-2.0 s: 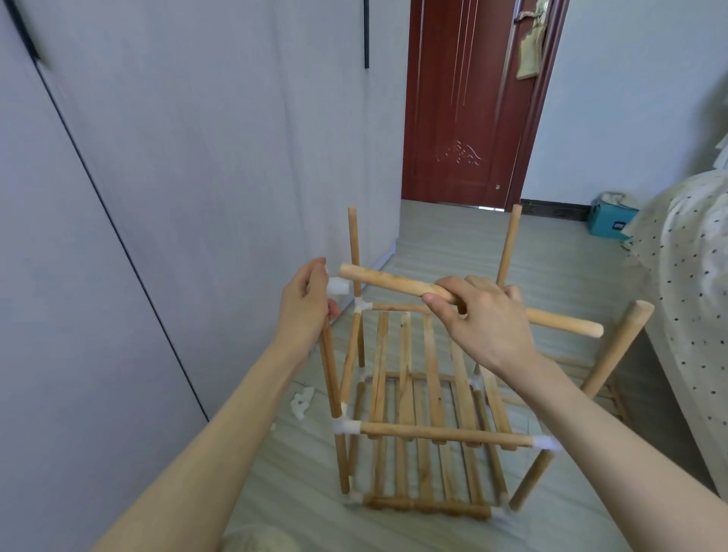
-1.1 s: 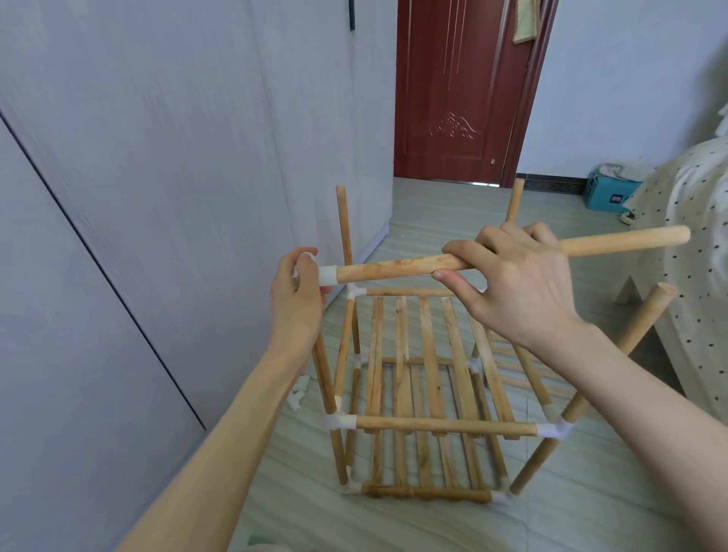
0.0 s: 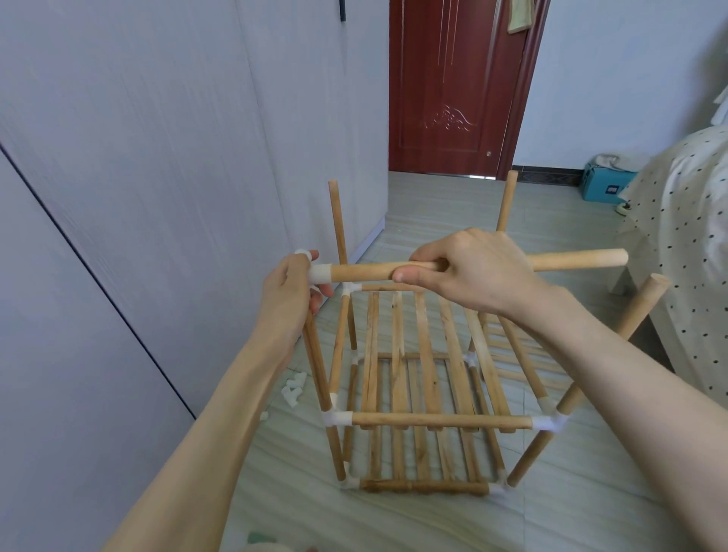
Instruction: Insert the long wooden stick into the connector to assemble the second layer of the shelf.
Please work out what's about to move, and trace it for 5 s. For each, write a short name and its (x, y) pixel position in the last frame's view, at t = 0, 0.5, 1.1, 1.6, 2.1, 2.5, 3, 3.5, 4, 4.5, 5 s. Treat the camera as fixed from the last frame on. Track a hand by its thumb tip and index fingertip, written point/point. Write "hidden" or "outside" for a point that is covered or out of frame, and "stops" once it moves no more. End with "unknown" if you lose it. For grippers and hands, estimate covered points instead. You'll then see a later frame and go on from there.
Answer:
long wooden stick: (478, 265) (480, 249) (480, 249) (480, 249) (480, 249) (480, 249) (480, 249) (480, 249) (431, 265) (486, 277) (486, 277)
white plastic connector: (264, 415) (264, 415) (264, 415) (261, 417) (232, 422) (200, 308) (512, 238) (670, 260) (557, 461) (557, 461) outside
left hand: (300, 254)/(321, 253) (306, 245)/(324, 256) (238, 437)/(245, 424) (251, 435)/(255, 410) (228, 425)/(222, 407) (174, 314)/(171, 272) (508, 224)/(509, 193) (676, 218)/(666, 170) (649, 254)/(631, 239) (522, 420)/(538, 412) outside
right hand: (400, 270)/(407, 277) (396, 309)/(385, 287) (275, 476)/(269, 460) (300, 489)/(296, 467) (273, 471)/(281, 480) (258, 371)/(258, 392) (538, 234)/(521, 233) outside/(697, 270) (703, 237)/(685, 256) (552, 472)/(544, 474) outside

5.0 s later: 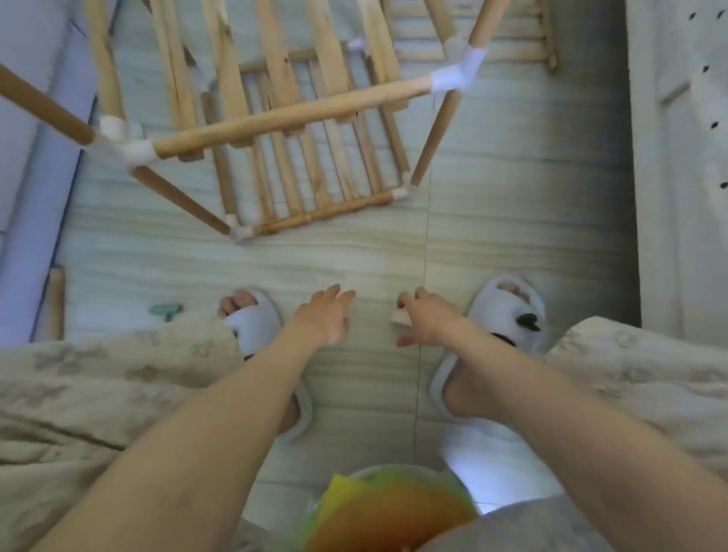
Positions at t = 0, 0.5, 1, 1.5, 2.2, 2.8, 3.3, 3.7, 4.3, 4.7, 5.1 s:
white plastic connector: (402, 318) (402, 291) hidden hidden hidden hidden hidden hidden hidden hidden hidden
wooden shelf frame: (279, 102) (279, 102) (279, 102) (279, 102) (279, 102) (279, 102) (279, 102) (279, 102) (279, 102) (300, 48) (295, 65)
left hand: (345, 315)/(351, 284) (354, 306)/(351, 288) (494, 70)/outside unknown
right hand: (396, 340)/(401, 305) (400, 302)/(399, 287) (533, 77)/(571, 84) unknown

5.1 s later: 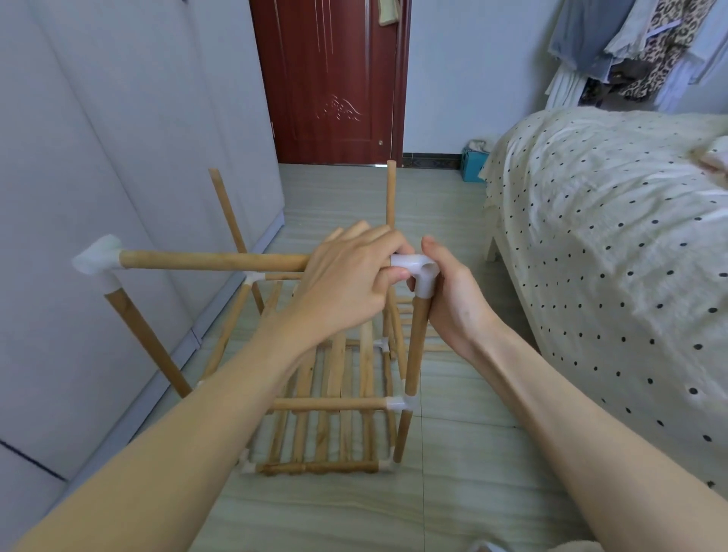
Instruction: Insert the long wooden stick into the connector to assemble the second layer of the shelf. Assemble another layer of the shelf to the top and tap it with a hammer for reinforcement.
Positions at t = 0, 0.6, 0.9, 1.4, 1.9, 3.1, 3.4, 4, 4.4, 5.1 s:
long wooden stick: (256, 262) (159, 222) (144, 204) (145, 188) stops
white plastic connector: (419, 271) (228, 281) (164, 264) (101, 246) stops
wooden shelf frame: (324, 370) (309, 364) (293, 345) (344, 378) stops
slatted wooden panel: (430, 324) (430, 324) (430, 324) (430, 324) (430, 324) (471, 296) (502, 268) outside (288, 17) (199, 85)
left hand: (405, 262)/(407, 258) (263, 275)/(252, 270) (179, 262)/(185, 248) (297, 365)/(334, 339) (450, 398)/(459, 374) (435, 367)/(423, 352) (466, 343)/(450, 315) (478, 167)/(461, 141) (254, 153)/(267, 144) (179, 158)/(192, 163)
right hand: (419, 238)/(378, 257) (317, 316)/(310, 295) (314, 312)/(311, 290) (403, 334)/(395, 347) (473, 357)/(469, 347) (431, 299)/(431, 303) (476, 230)/(461, 238) outside outside (194, 100)/(251, 105)

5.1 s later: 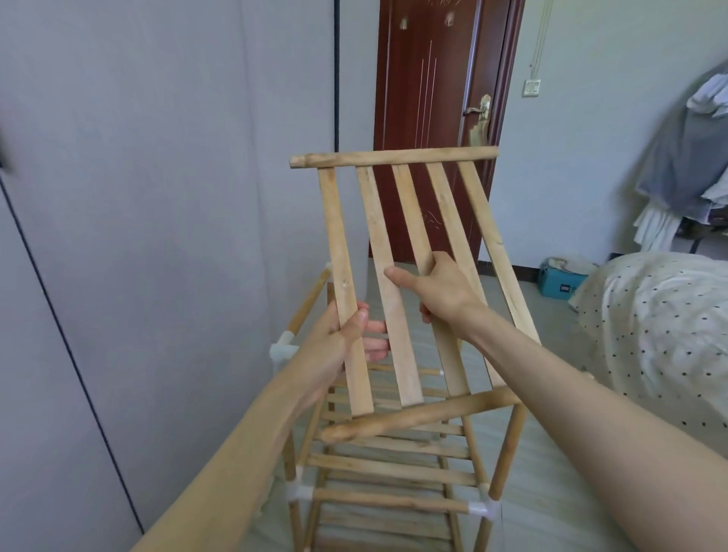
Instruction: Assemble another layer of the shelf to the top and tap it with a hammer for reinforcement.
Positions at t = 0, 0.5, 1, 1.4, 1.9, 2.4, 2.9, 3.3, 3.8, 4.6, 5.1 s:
slatted wooden panel: (419, 279) (468, 338) (496, 378) (514, 388) (489, 374) (482, 370) (476, 367) (481, 360) (469, 351) (465, 359) (468, 360)
left hand: (367, 305)/(373, 308) (307, 338)/(310, 326) (331, 384)/(330, 363) (345, 374)/(344, 357) (346, 362)/(350, 350) (346, 358)/(350, 349) (347, 357)/(352, 348) (374, 401)/(340, 366) (379, 396)/(339, 355) (374, 347)/(360, 339) (405, 313)/(377, 323)
right hand: (384, 265)/(414, 265) (427, 315)/(456, 325) (446, 357)/(470, 373) (464, 371)/(486, 381) (448, 360)/(466, 369) (441, 356)/(459, 364) (435, 351)/(455, 361) (443, 346)/(459, 359) (431, 347)/(448, 348) (437, 353)/(454, 358) (461, 352)/(458, 352)

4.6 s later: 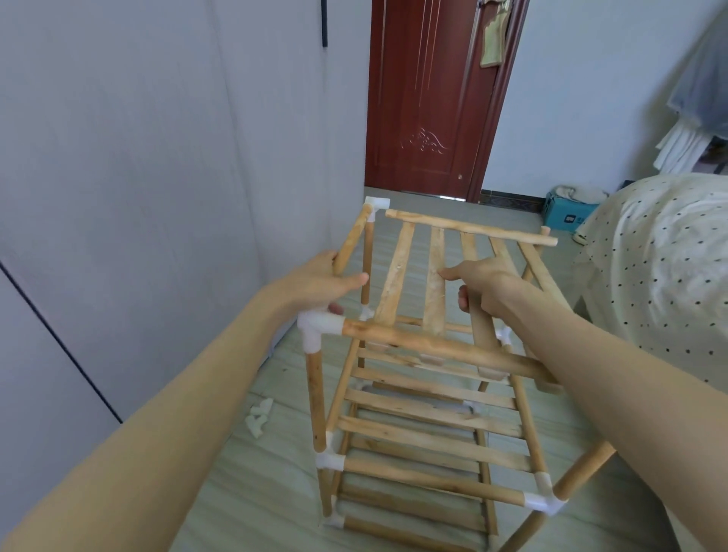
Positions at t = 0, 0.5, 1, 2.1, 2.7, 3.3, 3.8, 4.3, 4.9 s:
slatted wooden panel: (473, 285) (475, 285) (470, 283) (505, 320) (510, 316) (498, 318) (499, 302) (492, 304) (533, 309)
left hand: (370, 271)/(356, 263) (406, 236)/(374, 249) (399, 253)/(386, 261) (365, 251)/(375, 245) (390, 238)/(385, 210) (394, 237)/(403, 224) (388, 221)/(396, 229) (373, 203)/(379, 204) (369, 269)/(376, 256)
right hand: (441, 279)/(459, 284) (468, 278)/(464, 277) (465, 236)/(477, 255) (437, 216)/(437, 222) (448, 224)/(446, 231) (432, 230)/(434, 239) (421, 227)/(427, 237) (413, 221)/(412, 224) (407, 337)/(422, 356)

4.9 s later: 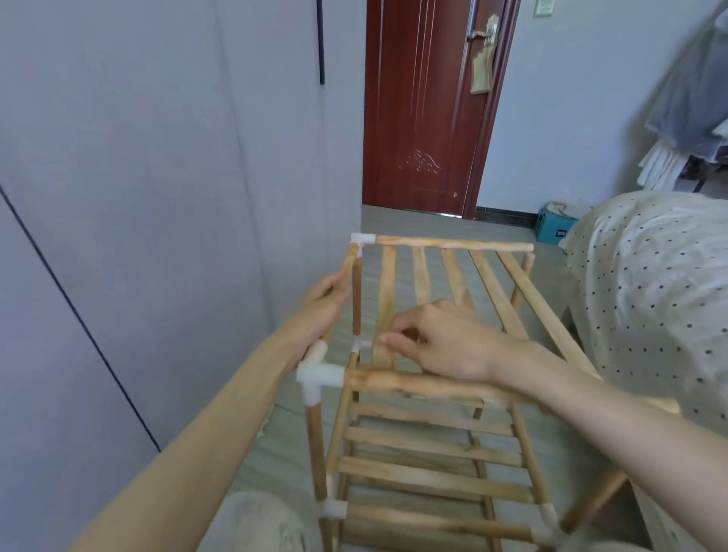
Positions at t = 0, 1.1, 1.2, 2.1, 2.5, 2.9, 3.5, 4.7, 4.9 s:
slatted wooden panel: (466, 307) (466, 313) (465, 314) (453, 269) (383, 243) stops
white plastic connector: (257, 424) (257, 424) (257, 424) (257, 424) (257, 424) (257, 424) (255, 426) (234, 405) (219, 336)
left hand: (350, 280)/(356, 269) (329, 311)/(343, 287) (326, 314)/(341, 288) (350, 275)/(357, 265) (309, 322)/(318, 317) (215, 443)/(221, 437) (249, 448)/(254, 433) (235, 409)/(231, 409) (216, 340)/(214, 335)
right hand: (374, 333)/(389, 350) (360, 388)/(358, 382) (358, 388)/(357, 381) (381, 318)/(374, 302) (336, 395)/(316, 374) (266, 447)/(266, 426) (289, 479)/(289, 465) (260, 422)/(261, 421) (248, 348)/(244, 340)

